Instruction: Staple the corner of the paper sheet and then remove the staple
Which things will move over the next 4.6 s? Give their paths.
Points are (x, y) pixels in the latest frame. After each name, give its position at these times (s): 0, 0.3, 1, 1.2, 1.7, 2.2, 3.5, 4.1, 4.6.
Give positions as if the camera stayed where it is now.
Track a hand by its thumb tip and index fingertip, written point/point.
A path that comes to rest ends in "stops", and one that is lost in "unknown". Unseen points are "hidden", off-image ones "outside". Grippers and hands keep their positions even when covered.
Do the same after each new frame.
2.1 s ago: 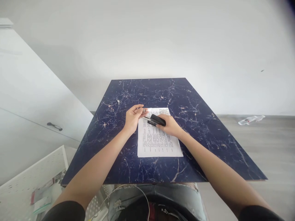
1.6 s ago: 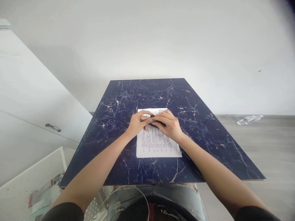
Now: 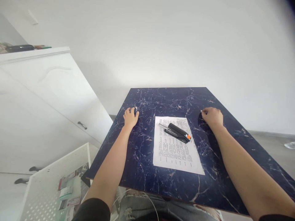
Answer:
left hand: (138, 112)/(136, 108) (141, 114)/(138, 108) (140, 114)/(140, 109) (140, 114)/(142, 112) (139, 113)/(143, 113) (142, 110)/(142, 109) (165, 130)/(168, 129) (159, 128)/(162, 125) (167, 130)/(172, 127)
right hand: (203, 112)/(202, 112) (202, 112)/(201, 112) (203, 112)/(201, 112) (203, 112)/(201, 112) (202, 112)/(199, 108) (178, 120)/(177, 121) (175, 135)/(173, 131) (177, 137)/(173, 128) (177, 136)/(175, 131)

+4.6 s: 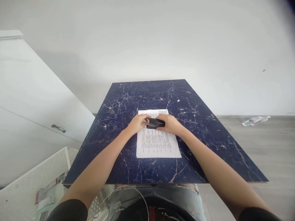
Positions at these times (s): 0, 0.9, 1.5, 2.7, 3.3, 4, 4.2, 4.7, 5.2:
black stapler with orange button: (156, 123) (173, 111) (176, 112) (173, 113) (172, 115) (170, 116) stops
printed paper sheets: (157, 135) (156, 133) (151, 129) (151, 126) stops
left hand: (149, 123)/(153, 120) (141, 117)/(140, 117) (138, 113)/(138, 108) (142, 115)/(145, 110) stops
right hand: (158, 128)/(156, 123) (172, 111)/(170, 105) (174, 113)/(172, 108) (174, 106)/(178, 115) (170, 108)/(178, 117) (169, 109)/(174, 119) (169, 110)/(173, 119) (168, 111)/(171, 119) (167, 112)/(169, 118)

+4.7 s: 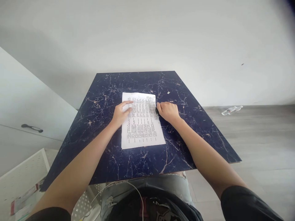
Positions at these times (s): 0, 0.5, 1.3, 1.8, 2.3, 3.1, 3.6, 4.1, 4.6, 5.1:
black stapler with orange button: (159, 109) (159, 110) (168, 102) (144, 117) (146, 117) (179, 121) (179, 121) (135, 120) (113, 121) (115, 122)
printed paper sheets: (142, 120) (141, 120) (146, 122) (149, 123) (149, 123) (181, 127) (181, 127) (137, 127) (118, 128) (120, 129)
left hand: (131, 108)/(134, 102) (131, 108)/(134, 103) (135, 117)/(137, 109) (128, 104)/(132, 102) (128, 104)/(132, 104) (116, 102)/(120, 103) (88, 96)/(88, 102) (60, 102)/(67, 107) (58, 101)/(67, 108) (63, 99)/(70, 108)
right hand: (158, 104)/(161, 111) (157, 105)/(159, 110) (169, 104)/(170, 102) (145, 120)/(141, 111) (149, 121)/(147, 117) (173, 96)/(172, 94) (161, 102)/(162, 95) (121, 101)/(125, 91) (98, 102)/(101, 92) (104, 115)/(97, 112)

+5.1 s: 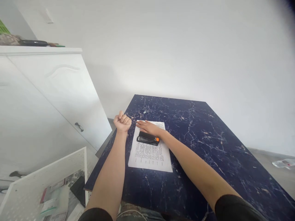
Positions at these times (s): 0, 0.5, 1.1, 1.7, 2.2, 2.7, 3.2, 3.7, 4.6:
black stapler with orange button: (148, 139) (180, 145) (181, 144) (180, 143) (180, 142) (182, 133) (189, 129) (182, 140) (182, 140)
printed paper sheets: (150, 147) (182, 154) (181, 152) stops
left hand: (119, 111)/(120, 118) (138, 114)/(136, 118) (165, 122)/(167, 124) (167, 120)/(169, 123) (161, 115)/(168, 122) (162, 115)/(169, 120) (171, 124)/(172, 123) (167, 125)/(167, 120) (162, 116)/(166, 118)
right hand: (140, 130)/(135, 125) (170, 133)/(164, 127) (184, 133)/(177, 133) unknown

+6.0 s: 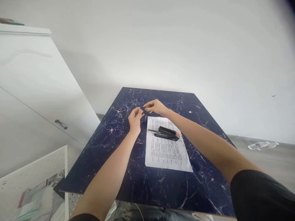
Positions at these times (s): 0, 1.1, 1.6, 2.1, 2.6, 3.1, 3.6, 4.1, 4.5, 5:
black stapler with orange button: (167, 133) (168, 133) (167, 133) (167, 133) (167, 132) (165, 137) (177, 125) (188, 127) (182, 131) (180, 131)
printed paper sheets: (166, 144) (166, 144) (166, 144) (166, 144) (166, 144) (167, 150) (166, 147) (159, 142) (159, 139) (161, 140)
left hand: (142, 110)/(141, 109) (154, 123)/(156, 122) (156, 131)/(158, 129) (157, 133)/(158, 131) (152, 133)/(158, 130) (159, 144)/(162, 129) (150, 124)/(146, 121) (147, 120)/(146, 119) stops
right hand: (145, 110)/(143, 108) (175, 126)/(171, 126) (174, 127)/(171, 129) (175, 127)/(172, 129) (170, 134)/(167, 128) (167, 141)/(163, 133) (178, 127)/(178, 122) (185, 123)/(189, 126) (184, 119)/(182, 129) (182, 119)/(180, 130)

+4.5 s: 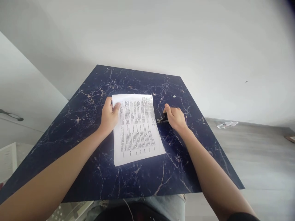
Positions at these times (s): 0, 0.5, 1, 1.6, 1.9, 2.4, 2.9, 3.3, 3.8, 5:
black stapler with orange button: (163, 117) (160, 118) (158, 118) (158, 119) (164, 117) (161, 117) (169, 110) (138, 123) (161, 131) (137, 128)
printed paper sheets: (136, 128) (137, 129) (138, 130) (138, 130) (138, 130) (140, 131) (144, 131) (147, 135) (161, 139) (136, 135)
left hand: (120, 104)/(118, 103) (121, 105)/(119, 104) (122, 105)/(120, 103) (122, 105)/(120, 104) (122, 106)/(120, 104) (124, 107)/(122, 102) (129, 118)/(134, 116) (124, 114)/(133, 114) (120, 108)/(126, 110) (48, 101)/(39, 100)
right hand: (165, 104)/(163, 115) (163, 104)/(160, 117) (159, 107)/(160, 118) (159, 108)/(160, 118) (157, 112)/(159, 118) (165, 105)/(163, 115) (168, 113)/(170, 110) (135, 126)/(137, 122) (166, 125)/(158, 120) (128, 96)/(135, 90)

